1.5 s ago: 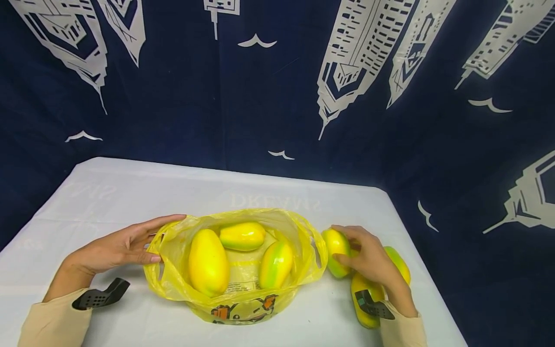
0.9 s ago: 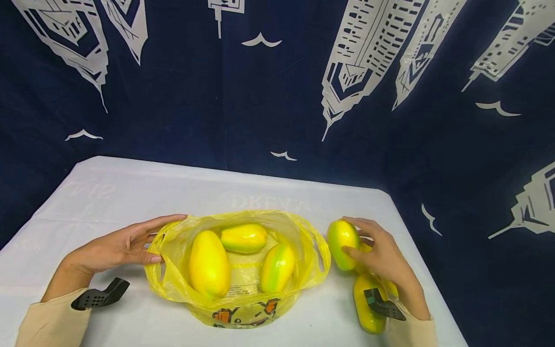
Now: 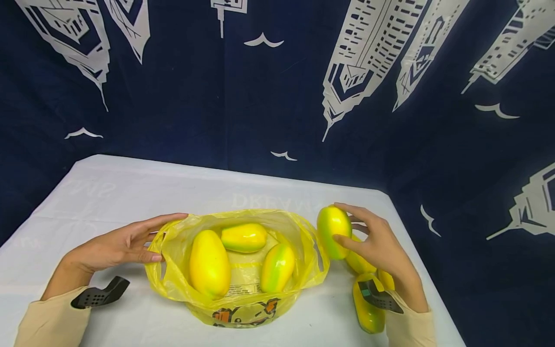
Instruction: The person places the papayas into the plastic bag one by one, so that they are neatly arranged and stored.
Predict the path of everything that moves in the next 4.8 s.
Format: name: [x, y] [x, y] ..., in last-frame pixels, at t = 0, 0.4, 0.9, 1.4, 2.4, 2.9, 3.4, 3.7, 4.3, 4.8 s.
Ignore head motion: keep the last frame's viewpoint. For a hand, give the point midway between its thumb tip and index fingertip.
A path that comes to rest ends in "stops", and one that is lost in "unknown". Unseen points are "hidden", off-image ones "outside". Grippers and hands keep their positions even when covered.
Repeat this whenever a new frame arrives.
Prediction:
yellow-green papaya: [335, 232] [323, 231] [296, 241] [272, 248] [247, 266] [246, 274] stops
right hand: [340, 221] [330, 220] [302, 229] [278, 236] [259, 245] [264, 242] [272, 241] [282, 237] [322, 226] [350, 226]

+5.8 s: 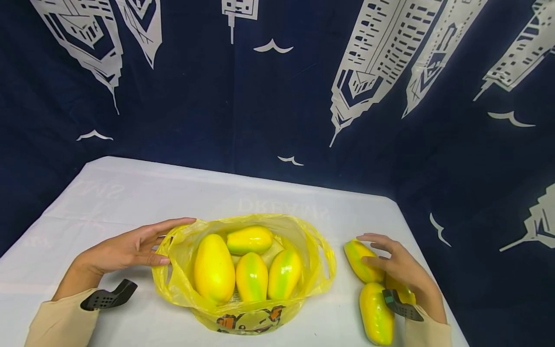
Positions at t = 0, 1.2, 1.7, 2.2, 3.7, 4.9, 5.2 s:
yellow-green papaya: [363, 262] [362, 259] [362, 248] [356, 240] [288, 244] [242, 245] [242, 245]
right hand: [365, 248] [362, 249] [364, 240] [358, 233] [289, 247] [248, 249] [245, 248]

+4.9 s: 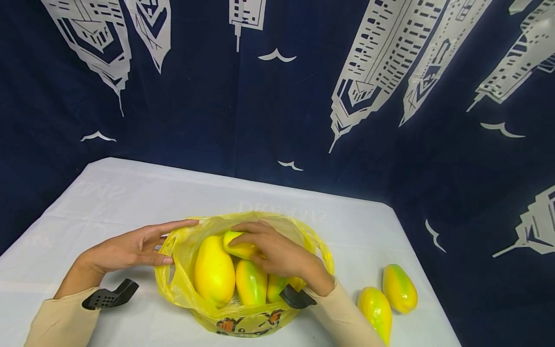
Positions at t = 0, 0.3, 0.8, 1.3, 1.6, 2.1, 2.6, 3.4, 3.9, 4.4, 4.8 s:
right hand: [249, 250] [246, 250] [246, 249] [262, 244] [283, 238] [321, 233] [365, 237] [398, 263] [400, 270] [397, 277] [396, 279]

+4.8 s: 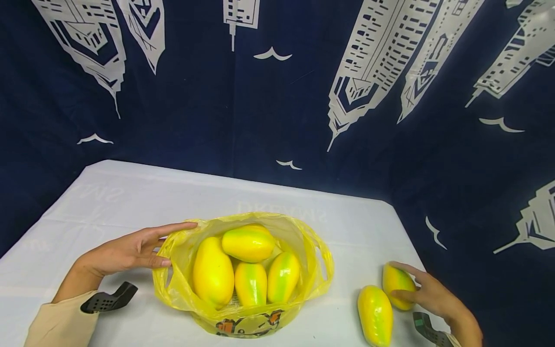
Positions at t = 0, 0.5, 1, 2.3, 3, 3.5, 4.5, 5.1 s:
yellow-green papaya: [400, 286] [398, 279] [389, 267] [340, 246] [308, 246] [298, 246] [285, 238] [284, 237]
right hand: [396, 278] [395, 272] [387, 263] [344, 249] [316, 249] [305, 247] [293, 238] [310, 238]

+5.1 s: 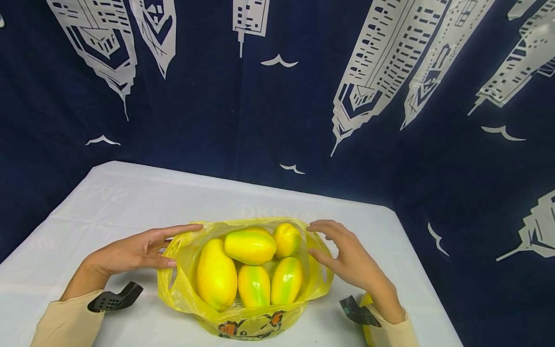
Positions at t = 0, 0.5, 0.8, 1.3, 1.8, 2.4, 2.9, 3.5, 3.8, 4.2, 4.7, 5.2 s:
yellow-green papaya: [369, 316] [369, 316] [369, 316] [369, 316] [369, 316] [375, 321] [373, 313] [365, 296] [361, 281] [341, 267] [309, 260] [289, 263]
right hand: [313, 241] [338, 250] [351, 264] [367, 287] [369, 300] [366, 304] [363, 296] [359, 277] [358, 263] [343, 249] [312, 247] [290, 250]

